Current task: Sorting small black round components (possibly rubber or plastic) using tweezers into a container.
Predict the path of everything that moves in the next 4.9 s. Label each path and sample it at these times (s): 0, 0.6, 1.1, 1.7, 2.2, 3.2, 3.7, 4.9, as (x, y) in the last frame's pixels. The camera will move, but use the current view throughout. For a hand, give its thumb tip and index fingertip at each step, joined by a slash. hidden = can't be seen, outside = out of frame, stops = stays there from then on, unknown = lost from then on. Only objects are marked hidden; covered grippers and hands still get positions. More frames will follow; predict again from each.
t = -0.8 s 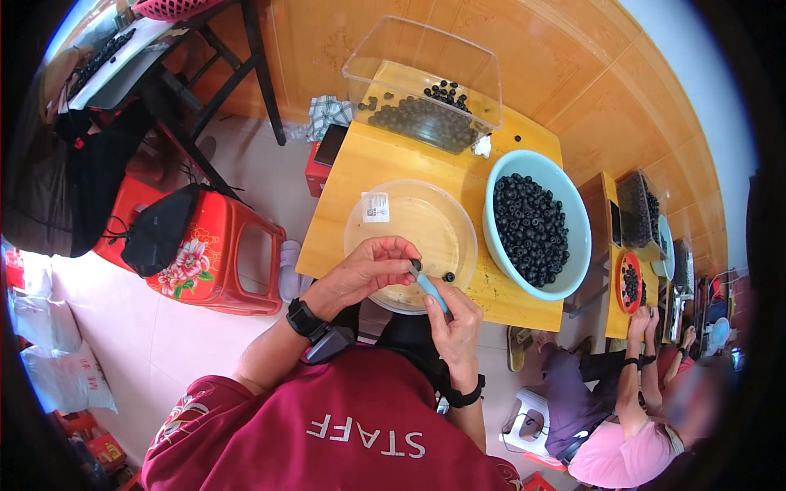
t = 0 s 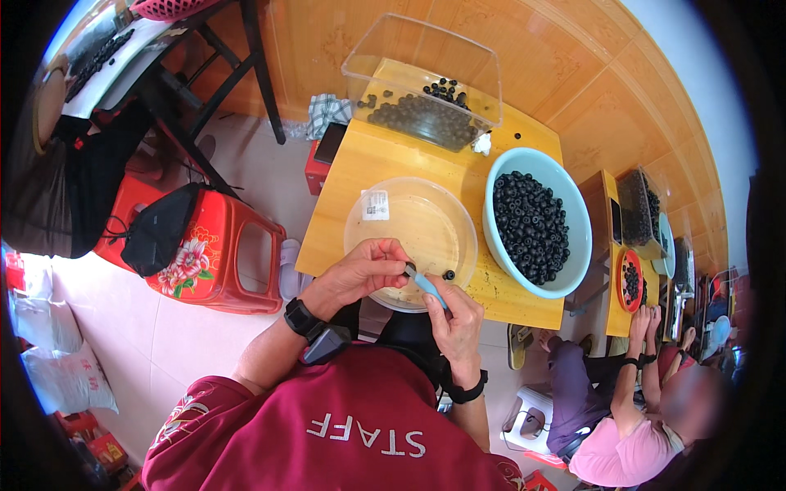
light blue craft knife: (427, 287) (443, 281) (438, 273) (573, 268) (527, 289) (432, 288) (432, 288) (435, 277)
small black round component: (410, 266) (413, 278) (414, 285) hidden hidden hidden hidden hidden
small black round component: (448, 275) (448, 275) (448, 275) (448, 275) (439, 271) (419, 262) (415, 266) hidden
left hand: (402, 262)/(404, 257) (405, 274)/(405, 267) (407, 285)/(407, 278) (439, 265)/(443, 257) (446, 271)/(450, 267) (408, 261)/(417, 254) (403, 260)/(407, 256) (404, 287)/(405, 279)
right hand: (427, 295)/(431, 280) (426, 291)/(432, 273) (417, 290)/(420, 284) (557, 264)/(569, 256) (517, 292)/(521, 286) (432, 296)/(434, 283) (431, 294)/(434, 282) (415, 288)/(414, 280)

